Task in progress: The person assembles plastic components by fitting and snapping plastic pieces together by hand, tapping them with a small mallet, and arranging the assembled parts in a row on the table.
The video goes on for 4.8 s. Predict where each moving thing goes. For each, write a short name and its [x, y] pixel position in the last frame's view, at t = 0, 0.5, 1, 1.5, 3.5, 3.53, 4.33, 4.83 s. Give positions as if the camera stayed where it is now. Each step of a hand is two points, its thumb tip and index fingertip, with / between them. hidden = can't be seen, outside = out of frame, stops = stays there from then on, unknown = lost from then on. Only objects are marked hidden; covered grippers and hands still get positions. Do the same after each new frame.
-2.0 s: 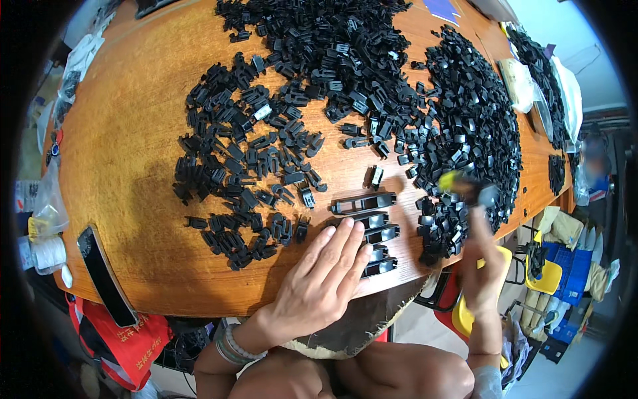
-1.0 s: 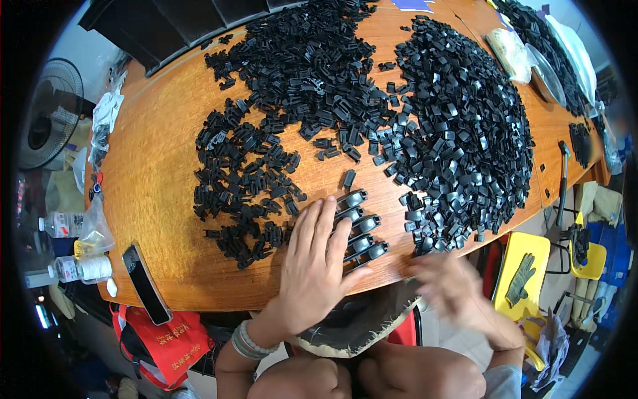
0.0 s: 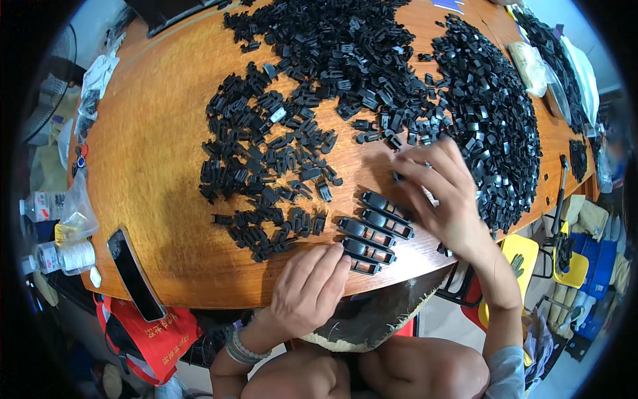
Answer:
long black plastic assembly: [368, 250] [368, 250] [368, 250] [368, 250] [379, 246] stops
small black plastic clip: [398, 177] [377, 265] hidden hidden hidden hidden hidden hidden
small black plastic clip: [394, 142] [394, 142] [399, 143] [405, 160] [393, 253] [393, 253] [397, 251] hidden
left hand: [342, 276]/[349, 258] [350, 280]/[356, 261] [357, 281]/[358, 262] [352, 274]/[359, 253] [363, 277]/[371, 253] [363, 277]/[371, 253] stops
right hand: [406, 183]/[399, 165] [386, 280]/[385, 269] [415, 155]/[415, 144] [415, 172]/[419, 166] [401, 262]/[400, 253] [401, 262]/[400, 252] [409, 263]/[401, 252] [394, 262]/[397, 237]

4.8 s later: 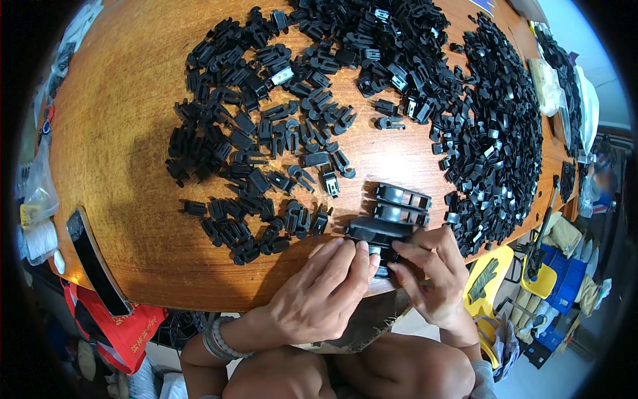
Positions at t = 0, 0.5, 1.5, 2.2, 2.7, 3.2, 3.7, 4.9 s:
long black plastic assembly: [380, 230] [379, 231] [379, 231] [392, 223] [392, 211] [384, 226] [385, 227] [397, 228]
left hand: [361, 277]/[368, 256] [359, 277]/[369, 258] [359, 277]/[370, 255] [359, 255]/[380, 221] [357, 223]/[378, 198] [356, 240]/[371, 213] [358, 240]/[380, 208] [378, 231]/[390, 200]
right hand: [392, 266]/[402, 242] [412, 262]/[414, 248] [400, 273]/[403, 252] [407, 263]/[410, 250] [431, 137]/[432, 122] [409, 194]/[423, 184] [398, 249]/[401, 235] [442, 127]/[436, 107]

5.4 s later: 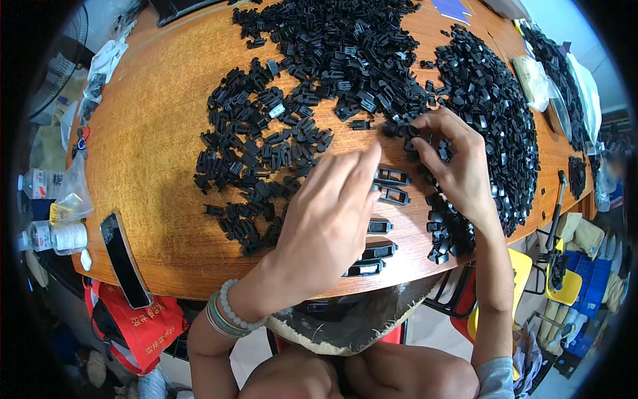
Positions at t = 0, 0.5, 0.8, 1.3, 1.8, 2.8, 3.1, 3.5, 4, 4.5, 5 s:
small black plastic clip: [409, 131] [414, 167] [419, 171] [397, 198] [394, 195] hidden hidden hidden hidden hidden hidden
left hand: [370, 192]/[380, 151] [390, 176]/[407, 159] [392, 194]/[410, 172] [362, 225]/[369, 203] [363, 225]/[369, 205] [373, 226]/[374, 189] [375, 227]/[372, 191] [377, 226]/[372, 192] [330, 282]/[320, 266] [325, 318]/[310, 317] [329, 314]/[313, 314]
right hand: [418, 143]/[417, 125] [418, 170]/[415, 160] [431, 184]/[422, 157] [406, 212]/[408, 200] [404, 213]/[401, 196] [409, 185]/[408, 175] [408, 186]/[408, 173] [408, 191]/[404, 175] [428, 220]/[423, 204] [364, 314]/[362, 311] [357, 310]/[361, 305]

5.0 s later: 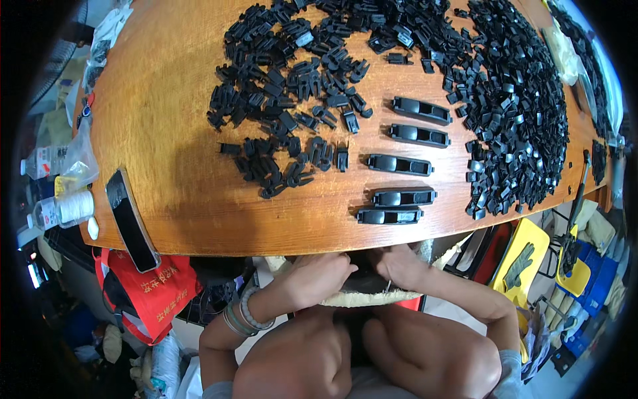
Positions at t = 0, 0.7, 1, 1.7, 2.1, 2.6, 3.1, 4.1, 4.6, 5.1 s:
long black plastic assembly: [389, 215] [389, 215] [389, 215] [388, 217] [401, 205] stops
long black plastic assembly: [399, 165] [399, 165] [399, 165] [399, 165] [399, 165] [399, 165] [406, 165] hidden hidden [410, 155]
long black plastic assembly: [419, 136] [419, 136] [419, 136] [419, 136] [419, 136] [419, 136] [419, 136] [430, 145] [442, 151] [422, 140]
black plastic bar: hidden [418, 255] [418, 246] [417, 222] [447, 224] [427, 205] [422, 177] [446, 143] [443, 115] hidden
left hand: [353, 272]/[336, 273] [415, 275]/[420, 241] [420, 305]/[402, 305] [368, 234]/[368, 218] [377, 235]/[385, 211] [384, 244]/[388, 216] [400, 238]/[388, 217] [438, 233]/[417, 166] [440, 222]/[419, 149] [344, 222]/[319, 176]
right hand: [380, 270]/[384, 264] [480, 271]/[457, 231] [538, 262]/[455, 313] [535, 242]/[458, 272] [560, 254]/[481, 276] [551, 221]/[474, 254] [552, 190]/[465, 231] [560, 144]/[503, 185] [553, 108]/[497, 153] [452, 103]/[436, 106]

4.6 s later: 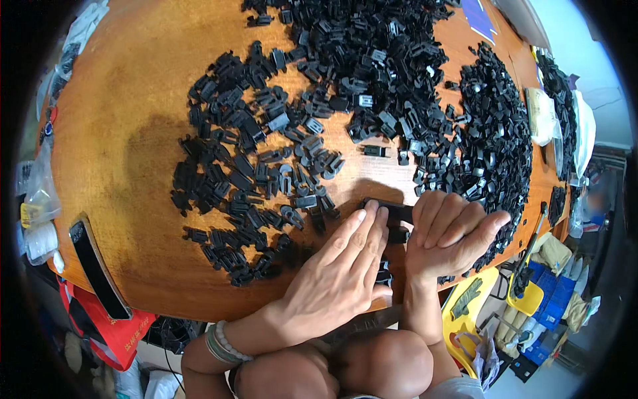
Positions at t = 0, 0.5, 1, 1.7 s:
long black plastic assembly: [396, 234] [379, 223] hidden hidden
left hand: [387, 295]/[375, 232] [305, 317]/[285, 290] unknown
right hand: [512, 220]/[447, 255] [413, 207]/[397, 198] [356, 323]/[361, 313] [305, 341]/[322, 332]

